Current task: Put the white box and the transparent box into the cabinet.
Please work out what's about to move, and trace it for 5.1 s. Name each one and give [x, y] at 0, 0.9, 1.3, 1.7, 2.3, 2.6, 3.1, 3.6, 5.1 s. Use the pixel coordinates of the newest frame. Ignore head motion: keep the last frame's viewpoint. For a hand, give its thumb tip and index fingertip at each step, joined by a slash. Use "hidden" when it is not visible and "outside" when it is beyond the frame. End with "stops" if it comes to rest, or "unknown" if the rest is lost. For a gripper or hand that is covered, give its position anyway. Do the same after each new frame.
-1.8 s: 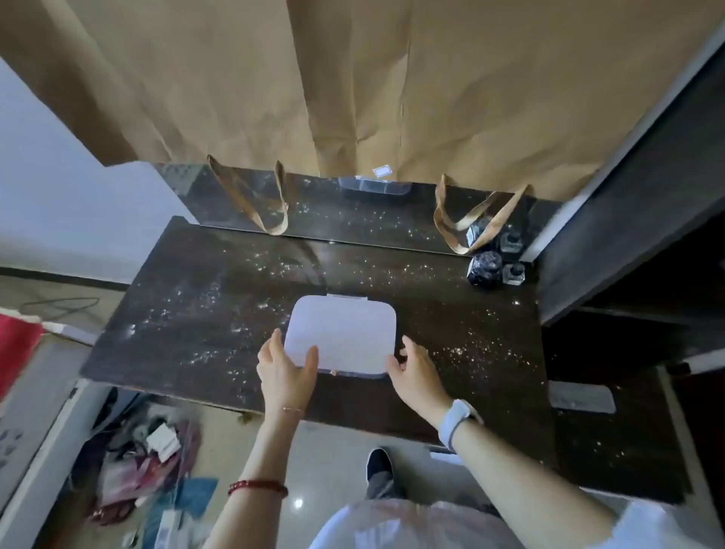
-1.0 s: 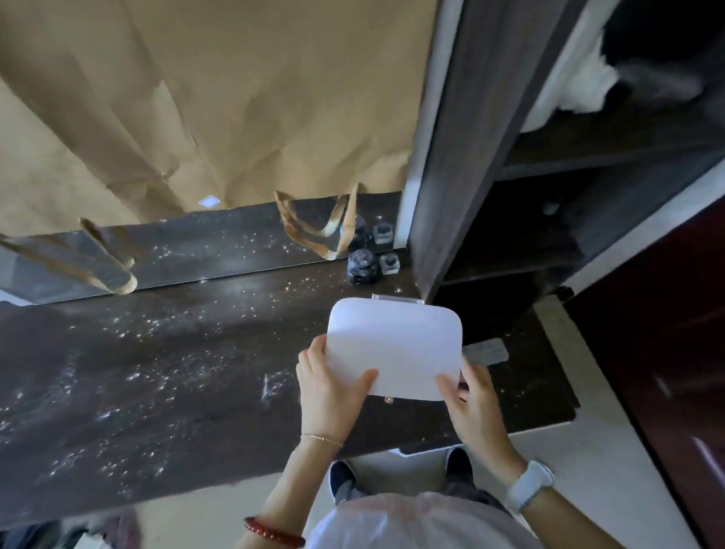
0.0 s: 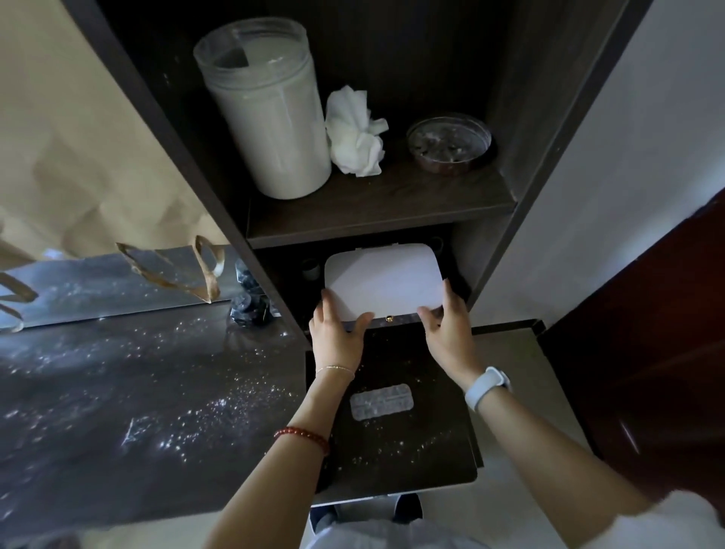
small flat transparent box: [382, 402] [382, 402] [376, 402] [371, 382] [379, 265] [381, 272] stops
dark faceted bottle: [249, 309] [249, 309] [249, 309] [249, 309] [249, 309] [249, 309] [248, 309] [259, 326] [360, 283]
small clear bottle with black cap: [278, 306] [278, 306] [278, 306] [278, 306] [278, 306] [278, 306] [276, 318] [274, 330] [406, 273]
left hand: [371, 310]/[322, 286] [315, 459]/[295, 436] [309, 453]/[295, 429] [306, 449]/[296, 431] [306, 454]/[296, 432] [294, 450]/[287, 417] [231, 328]/[226, 293] [248, 337]/[246, 306] [374, 307]/[353, 262]
right hand: [418, 307]/[443, 276] [388, 421]/[377, 388] [384, 407]/[376, 387] [376, 398]/[380, 364] [369, 281]/[385, 263] [324, 360]/[316, 336] [259, 319]/[260, 285] [273, 340]/[271, 318] [404, 281]/[397, 252]

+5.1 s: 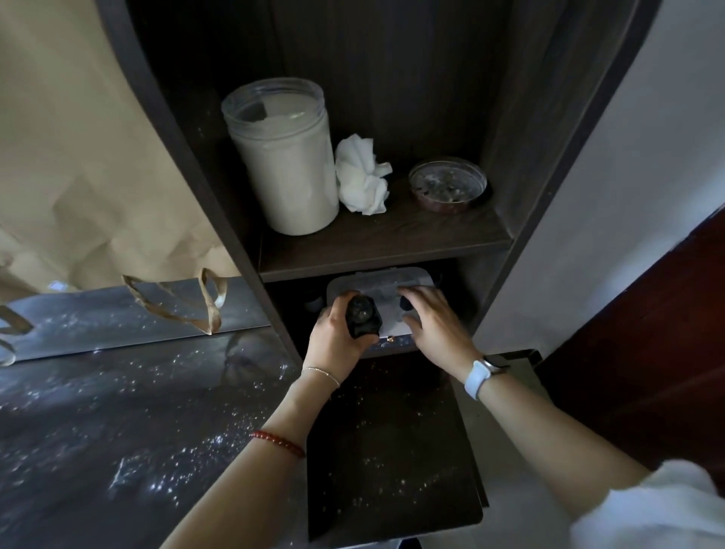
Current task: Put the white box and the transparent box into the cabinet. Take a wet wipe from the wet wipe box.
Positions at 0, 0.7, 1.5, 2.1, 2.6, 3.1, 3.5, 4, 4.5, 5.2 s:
dark faceted bottle: [361, 315] [367, 302] [380, 314] hidden hidden hidden hidden hidden hidden hidden
left hand: [376, 338]/[355, 294] [376, 326]/[345, 280] outside outside unknown
right hand: [405, 313]/[398, 284] [405, 320]/[407, 283] outside unknown

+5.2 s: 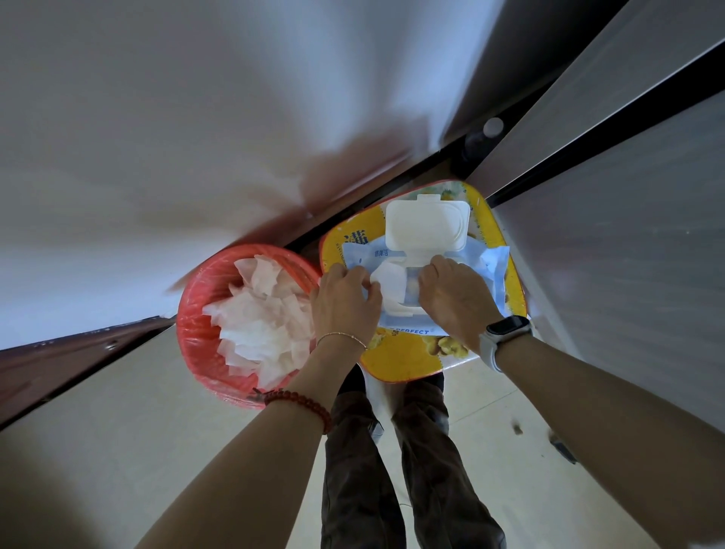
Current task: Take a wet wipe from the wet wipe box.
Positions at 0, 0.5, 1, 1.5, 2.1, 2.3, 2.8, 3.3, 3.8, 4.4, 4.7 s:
blue wet wipe pack: [423, 286] [422, 286] [422, 286] [425, 281] [427, 279] [427, 278] [431, 271] [445, 266] [448, 294] stops
white wet wipe: hidden hidden hidden hidden hidden hidden [456, 268] [465, 282] [656, 408] hidden hidden
left hand: [370, 280]/[365, 287] [371, 282]/[365, 287] [370, 279]/[366, 287] [374, 275]/[369, 284] [373, 266]/[369, 276] [373, 265]/[368, 275] [374, 259]/[365, 269] [396, 285]/[374, 233] [569, 437]/[513, 208] unknown
right hand: [441, 289]/[435, 289] [448, 301]/[441, 297] [434, 292]/[437, 291] [438, 305]/[426, 276] [429, 287]/[429, 289] [432, 287]/[430, 287] [492, 251]/[480, 262] [498, 265]/[481, 286] outside/[692, 299] unknown

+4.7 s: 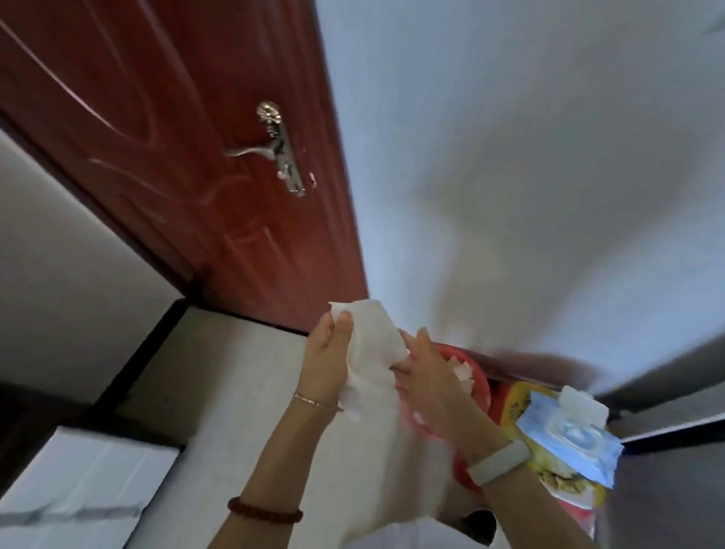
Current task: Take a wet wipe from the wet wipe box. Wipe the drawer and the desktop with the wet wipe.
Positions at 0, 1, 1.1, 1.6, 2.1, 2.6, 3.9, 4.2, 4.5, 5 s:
white wet wipe: [369, 351] outside outside outside [1, 443] outside outside outside outside outside
left hand: [346, 311]/[362, 321] outside outside outside outside outside outside stops
right hand: [411, 328]/[376, 335] outside outside outside outside [0, 478]/outside outside outside outside outside

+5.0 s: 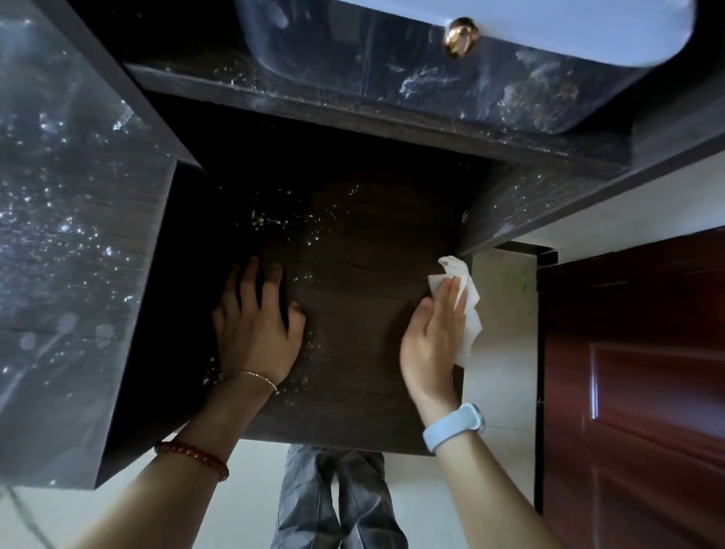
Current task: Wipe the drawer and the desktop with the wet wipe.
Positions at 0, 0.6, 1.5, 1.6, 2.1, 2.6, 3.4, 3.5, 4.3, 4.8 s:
white wet wipe: [457, 300] [448, 276] [390, 253] [386, 204] [349, 170] [284, 158] [255, 254] [279, 185] [278, 170] [253, 283]
left hand: [295, 307]/[273, 272] [295, 305]/[274, 272] [293, 301]/[273, 270] [290, 299]/[272, 269] [271, 315]/[256, 289] [265, 319]/[253, 291] [266, 339]/[254, 317] [264, 341]/[252, 318] [270, 345]/[253, 317] [244, 449]/[229, 411]
right hand: [427, 298]/[447, 274] [437, 298]/[448, 266] [380, 267]/[389, 233] [373, 215]/[386, 182] [332, 191]/[342, 146] [311, 199]/[281, 153] [307, 260]/[244, 242] [307, 213]/[264, 172] [280, 203]/[269, 158] [250, 313]/[227, 275]

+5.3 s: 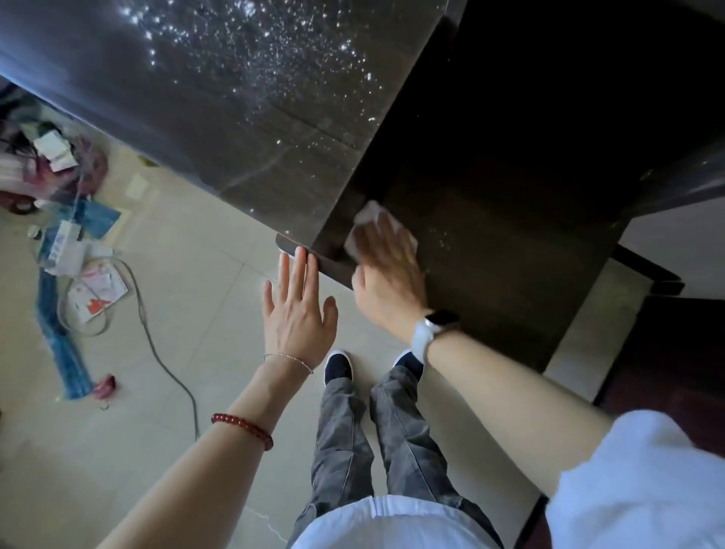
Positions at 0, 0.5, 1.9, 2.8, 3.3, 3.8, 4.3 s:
white wet wipe: [378, 232] [367, 273] [493, 296] [484, 314] [325, 277] [217, 256] [328, 62]
left hand: [328, 293]/[308, 252] [324, 299]/[311, 254] [377, 322]/[378, 278] [354, 325]/[360, 291] [251, 331]/[253, 304] [156, 353]/[163, 325] [54, 180]/[70, 146]
right hand: [361, 269]/[358, 237] [364, 314]/[348, 278] [463, 306]/[485, 278] [452, 332]/[475, 298] [341, 299]/[327, 274] [248, 282]/[216, 252] [319, 149]/[324, 96]

